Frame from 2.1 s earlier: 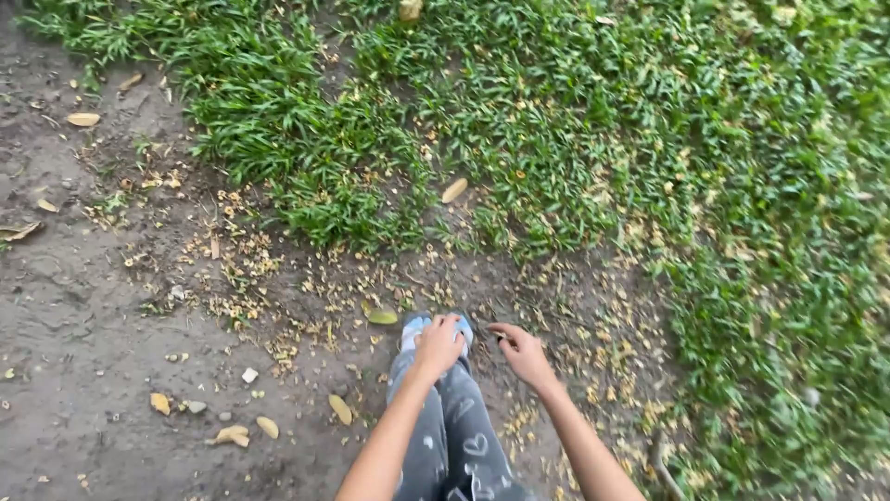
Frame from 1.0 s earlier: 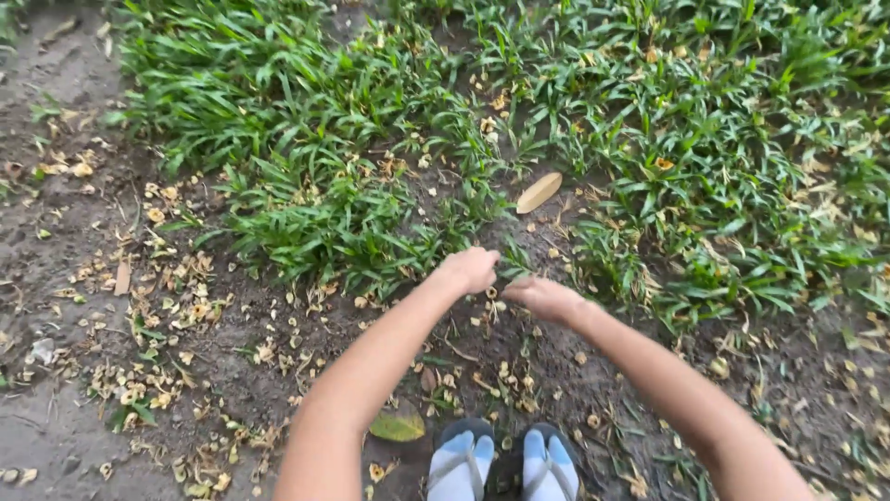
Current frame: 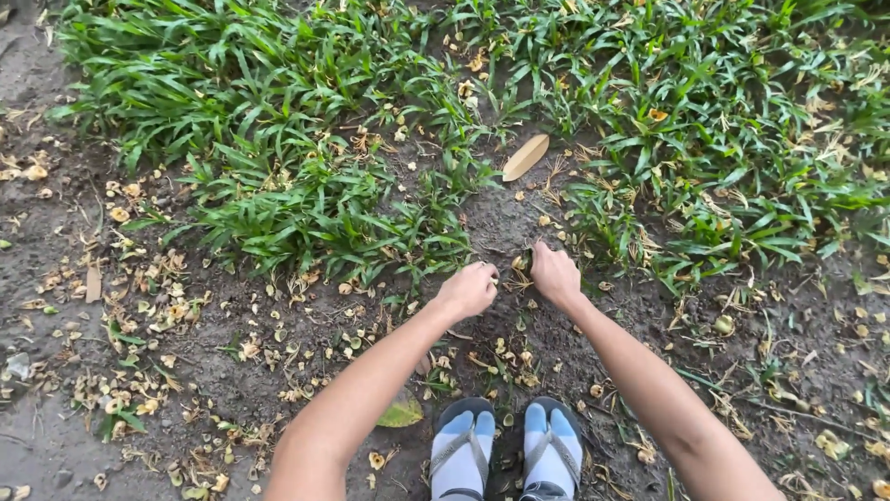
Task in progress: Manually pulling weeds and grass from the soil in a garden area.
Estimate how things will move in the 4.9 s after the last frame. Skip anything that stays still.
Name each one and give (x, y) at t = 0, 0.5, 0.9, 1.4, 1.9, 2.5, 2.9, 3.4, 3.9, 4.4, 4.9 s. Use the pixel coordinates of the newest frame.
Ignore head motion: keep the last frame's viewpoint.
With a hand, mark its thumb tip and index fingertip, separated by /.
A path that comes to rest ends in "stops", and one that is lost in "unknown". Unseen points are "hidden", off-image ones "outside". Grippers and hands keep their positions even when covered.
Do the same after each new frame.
bunch of green grass weeds: (527, 260) (552, 278) (624, 316) (497, 307) (503, 309) (520, 316) (539, 330) (525, 317) (534, 325) stops
left hand: (491, 285)/(497, 281) (500, 299)/(503, 304) (574, 309)/(564, 307) (481, 283)/(486, 284) (498, 290)/(504, 296) (511, 300)/(513, 308) (542, 300)/(534, 308) (508, 290)/(516, 296) (522, 302)/(529, 307) stops
right hand: (535, 252)/(536, 261) (566, 288)/(557, 297) (619, 321)/(606, 319) (552, 302)/(535, 275) (579, 255)/(572, 243) (571, 271)/(572, 283) (565, 310)/(557, 311) (599, 273)/(581, 247) (612, 269)/(626, 269) (611, 273)/(611, 285) (614, 276)/(611, 291)

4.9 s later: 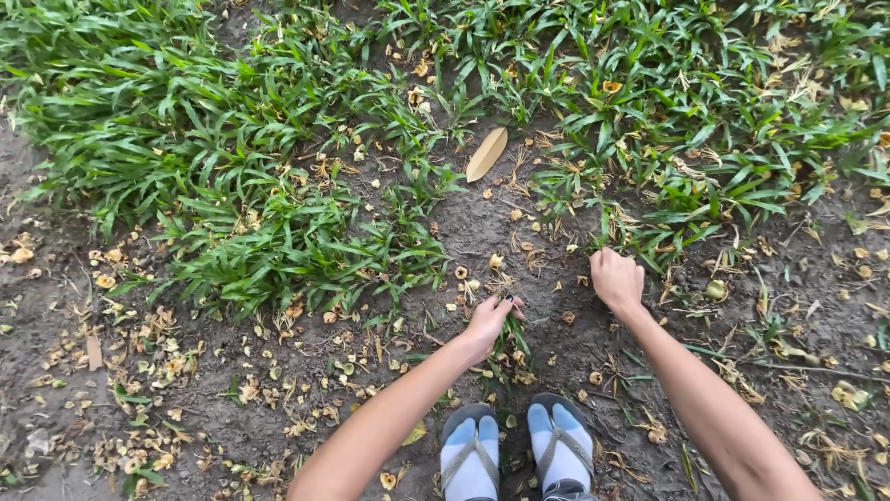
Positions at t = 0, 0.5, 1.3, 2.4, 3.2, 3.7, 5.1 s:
bunch of green grass weeds: (509, 324) (505, 325) (510, 309) (505, 314) (522, 319) (517, 322) (475, 312)
left hand: (507, 300)/(515, 305) (496, 299)/(505, 306) (506, 285)/(510, 292) (492, 303)/(495, 305) (520, 296)/(515, 291) (512, 305)/(513, 305) (465, 300)/(463, 297)
right hand: (597, 256)/(599, 271) (578, 279)/(578, 278) (552, 300)/(541, 283) (581, 269)/(586, 280) (563, 309)/(559, 305) (639, 254)/(639, 254) (507, 295)/(503, 293)

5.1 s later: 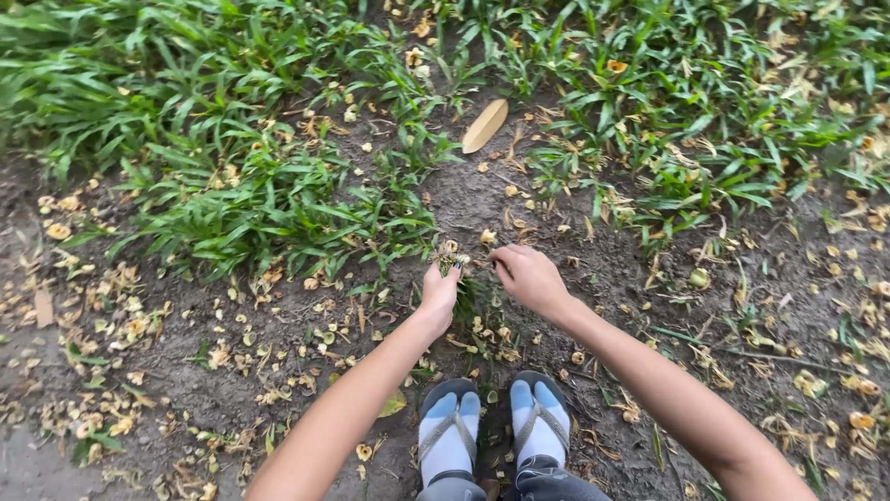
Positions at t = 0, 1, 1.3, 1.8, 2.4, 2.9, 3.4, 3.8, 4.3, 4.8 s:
bunch of green grass weeds: (460, 283) (409, 306) (424, 305) (414, 302) (420, 307) (444, 309) (401, 314) (385, 327) stops
left hand: (451, 269)/(449, 267) (396, 291)/(398, 289) (414, 287)/(417, 289) (404, 280)/(414, 289) (403, 291)/(406, 297) (432, 286)/(432, 291) (383, 291)/(377, 303) (354, 323)/(364, 327) stops
right hand: (496, 264)/(491, 261) (448, 248)/(439, 246) (470, 285)/(471, 285) (434, 273)/(416, 264) (458, 248)/(460, 253) (503, 279)/(496, 289) (417, 290)/(409, 284) (376, 270)/(351, 269) (380, 258)/(350, 258) (369, 260)/(354, 268)

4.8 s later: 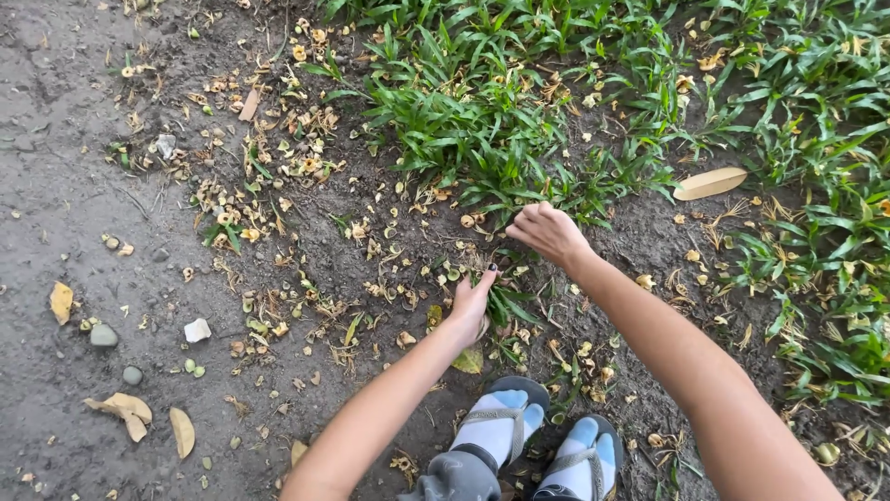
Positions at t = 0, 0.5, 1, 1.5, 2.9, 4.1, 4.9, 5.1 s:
bunch of green grass weeds: (503, 299) (501, 303) (503, 301) (509, 299) (595, 302) (498, 284) (518, 282) (513, 299)
left hand: (485, 271)/(488, 280) (470, 275)/(474, 285) (476, 275)/(478, 283) (484, 271)/(484, 278) (599, 287)/(597, 282) (492, 267)/(485, 266) (505, 269)/(495, 267) (504, 283)/(496, 279)
right hand: (537, 230)/(522, 228) (542, 238)/(528, 235) (539, 242)/(531, 237) (528, 244)/(517, 242) (664, 282)/(653, 269) (573, 221)/(574, 222) (568, 240)/(560, 248) (572, 256)/(562, 265)

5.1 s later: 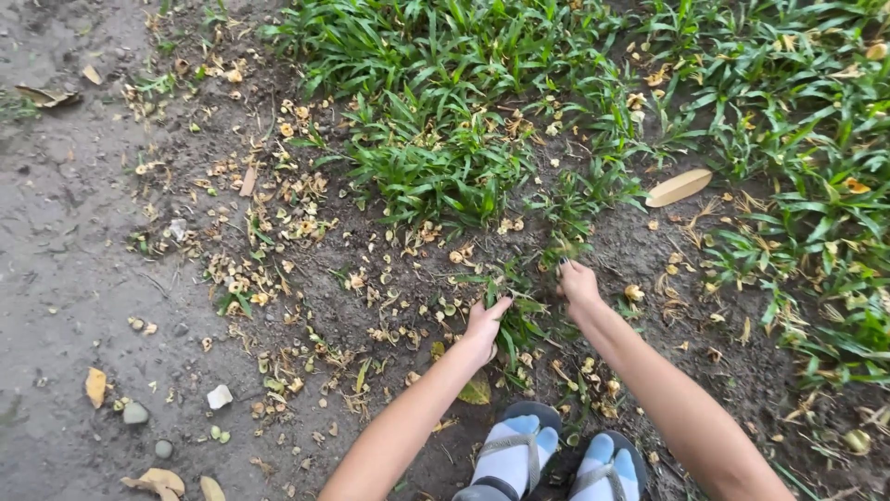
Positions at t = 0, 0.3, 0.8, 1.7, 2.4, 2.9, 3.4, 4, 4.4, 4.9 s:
bunch of green grass weeds: (513, 315) (538, 306) (537, 309) (513, 305) (532, 313) (567, 310) (506, 305) (514, 306) (539, 299) (536, 296)
left hand: (502, 301)/(495, 298) (531, 289)/(521, 289) (528, 293)/(517, 293) (498, 294)/(487, 293) (530, 297)/(518, 291) (574, 290)/(561, 286) (487, 295)/(482, 292) (506, 292)/(502, 290) (525, 289)/(522, 288) (535, 281)/(522, 282)
right hand: (565, 265)/(556, 275) (641, 292)/(630, 301) (563, 296)/(556, 297) (546, 278)/(550, 291) (607, 299)/(613, 309) (606, 291)/(606, 300) (546, 224)/(530, 210) (565, 226)/(569, 223) (605, 283)/(605, 289) (558, 292)/(543, 277)

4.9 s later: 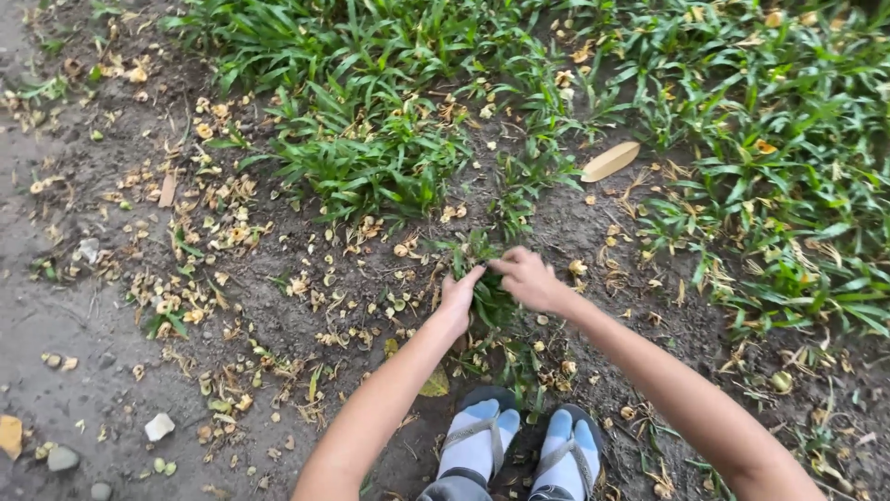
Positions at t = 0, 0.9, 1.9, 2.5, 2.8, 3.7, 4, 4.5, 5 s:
bunch of green grass weeds: (487, 285) (470, 293) (480, 278) (459, 283) (473, 283) (465, 280) (454, 284) (470, 286) (518, 280)
left hand: (484, 270)/(473, 272) (455, 283)/(448, 285) (477, 257)/(463, 266) (451, 270)/(441, 278) (468, 268)/(455, 273) (456, 267)/(439, 278) (443, 272)/(430, 281) (461, 272)/(448, 281) (514, 264)/(492, 271)
right hand: (507, 279)/(492, 265) (508, 233)/(515, 236) (505, 248)/(496, 239) (505, 211)/(504, 206) (512, 245)/(517, 244) (515, 202)/(495, 184) (516, 190)/(519, 180) (519, 212)/(524, 214) (538, 268)/(537, 273)

